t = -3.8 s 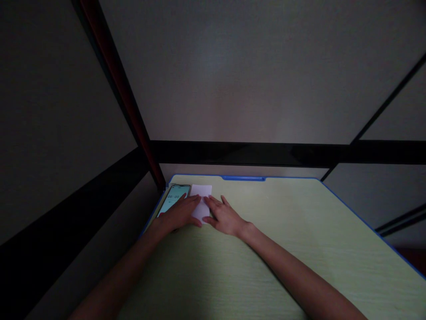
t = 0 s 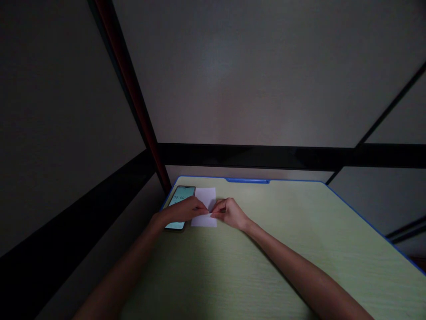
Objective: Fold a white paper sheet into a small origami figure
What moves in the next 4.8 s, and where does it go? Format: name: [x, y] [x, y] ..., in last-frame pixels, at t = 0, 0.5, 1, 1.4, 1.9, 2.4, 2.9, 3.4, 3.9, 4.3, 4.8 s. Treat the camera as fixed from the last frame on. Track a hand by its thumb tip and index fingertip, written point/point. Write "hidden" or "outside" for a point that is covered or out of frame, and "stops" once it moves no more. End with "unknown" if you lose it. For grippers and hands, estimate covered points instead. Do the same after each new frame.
white paper sheet: [206, 202] [206, 202] [210, 191] [256, 221] [254, 234] [252, 235] [246, 228] [257, 223] [250, 232] [252, 238] [252, 239]
right hand: [211, 216]/[211, 219] [208, 218]/[214, 219] [224, 196]/[226, 193] [265, 208]/[252, 212] [263, 232]/[255, 226] [264, 231]/[255, 224] [266, 240]/[268, 222] [265, 234]/[267, 242] [258, 240]/[263, 246] [263, 233]/[267, 239] [263, 232]/[266, 241]

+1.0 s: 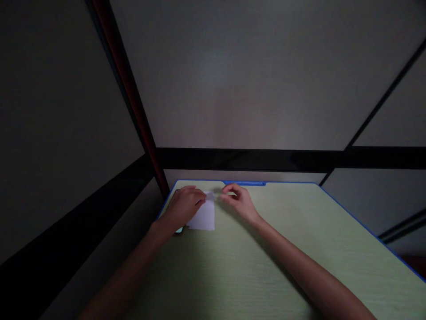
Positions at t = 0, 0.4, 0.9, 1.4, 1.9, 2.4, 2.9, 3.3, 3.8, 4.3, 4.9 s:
white paper sheet: [208, 194] [252, 222] [250, 234] [249, 236] [243, 229] [253, 224] [247, 233] [248, 238] stops
left hand: [205, 201]/[210, 203] [253, 261]/[257, 253] [255, 291]/[259, 266] [239, 227]/[235, 222] [235, 226]/[233, 222] [237, 228]/[233, 210] [241, 231]/[240, 234] [243, 232]/[237, 224] [242, 230]/[242, 232] stops
right hand: [221, 198]/[223, 195] [261, 208]/[248, 213] [259, 232]/[251, 227] [260, 231]/[251, 224] [262, 239]/[264, 222] [261, 234]/[263, 241] [254, 240]/[259, 246] [259, 233]/[263, 239] stops

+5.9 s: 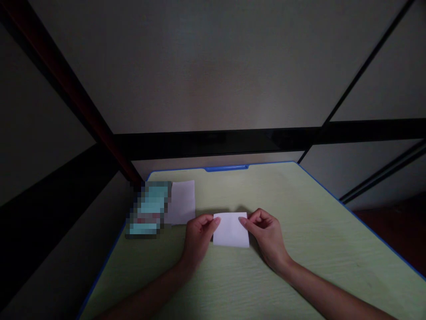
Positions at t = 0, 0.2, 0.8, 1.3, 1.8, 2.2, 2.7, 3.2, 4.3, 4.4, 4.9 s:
white paper sheet: [230, 229] [230, 229] [231, 232] [231, 232] [240, 255] [239, 258] [236, 237] [230, 228] [233, 230] stops
left hand: [220, 219]/[220, 227] [220, 218]/[220, 227] [220, 221]/[220, 228] [220, 221]/[218, 232] [232, 245]/[228, 250] [233, 243]/[224, 255] [228, 231]/[220, 247] [221, 225]/[215, 241] stops
right hand: [242, 218]/[252, 226] [241, 218]/[251, 226] [241, 218]/[252, 222] [242, 218]/[255, 222] [241, 232]/[257, 225] [239, 239]/[255, 229] [233, 236]/[239, 221] [238, 232]/[247, 217] [241, 227]/[247, 238] [241, 227]/[249, 240] [246, 220]/[245, 229]

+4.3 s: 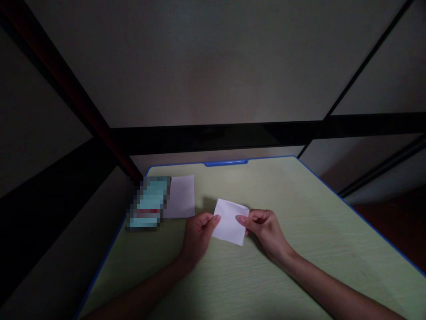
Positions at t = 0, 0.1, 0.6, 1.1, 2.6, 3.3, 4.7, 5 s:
white paper sheet: [230, 221] [230, 222] [231, 224] [233, 226] [225, 214] [238, 265] [238, 266] [232, 251]
left hand: [219, 217]/[214, 232] [220, 216]/[213, 232] [221, 217]/[216, 233] [222, 219]/[214, 235] [214, 214]/[209, 230] [233, 237]/[234, 244] [231, 233]/[223, 246] [224, 224]/[216, 237]
right hand: [238, 218]/[244, 229] [238, 218]/[246, 230] [243, 212]/[243, 220] [247, 209]/[249, 224] [235, 223]/[243, 239] [240, 239]/[251, 251] [241, 241]/[246, 253] [252, 236]/[257, 245]

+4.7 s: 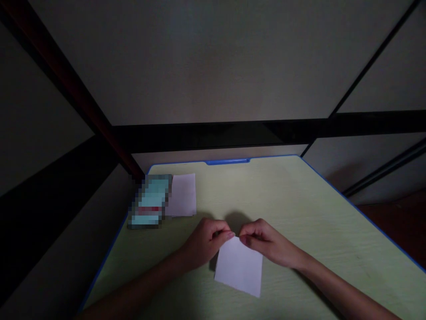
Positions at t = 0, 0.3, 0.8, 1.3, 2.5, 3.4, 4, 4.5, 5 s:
white paper sheet: [239, 266] [232, 250] [235, 253] [237, 238] [239, 226] [234, 214] [233, 213] [236, 224] [236, 225]
left hand: [232, 232]/[224, 246] [225, 223]/[216, 236] [225, 223]/[216, 237] [213, 207]/[217, 221] [228, 224]/[224, 237] [222, 214]/[222, 225] [221, 213]/[222, 225] [223, 218]/[223, 232] [225, 220]/[222, 233]
right hand: [241, 241]/[247, 253] [253, 236]/[258, 245] [244, 230]/[254, 243] [249, 216]/[263, 234] [251, 210]/[261, 228] [235, 240]/[243, 256] [235, 239]/[241, 252] [241, 228]/[250, 245] [250, 216]/[255, 225]

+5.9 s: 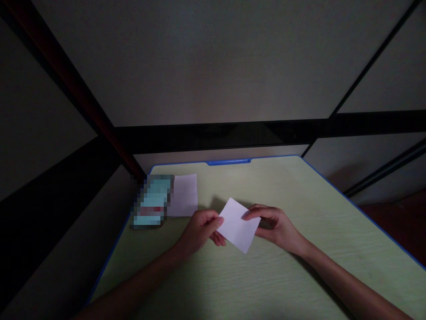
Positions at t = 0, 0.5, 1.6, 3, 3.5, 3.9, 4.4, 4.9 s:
white paper sheet: [238, 225] [230, 220] [237, 223] [244, 225] [244, 226] [244, 227] [246, 230] [246, 231]
left hand: [227, 219]/[224, 229] [218, 210]/[218, 215] [226, 220]/[223, 228] [237, 227]/[240, 237] [239, 230]/[242, 238] [239, 237]/[240, 243] [240, 238]/[241, 248] [239, 239]/[240, 248]
right hand: [249, 231]/[243, 221] [252, 229]/[242, 221] [252, 236]/[245, 228] [236, 228]/[238, 226] [236, 228]/[239, 227] [235, 227]/[241, 229] [245, 215]/[246, 221] [244, 215]/[246, 223]

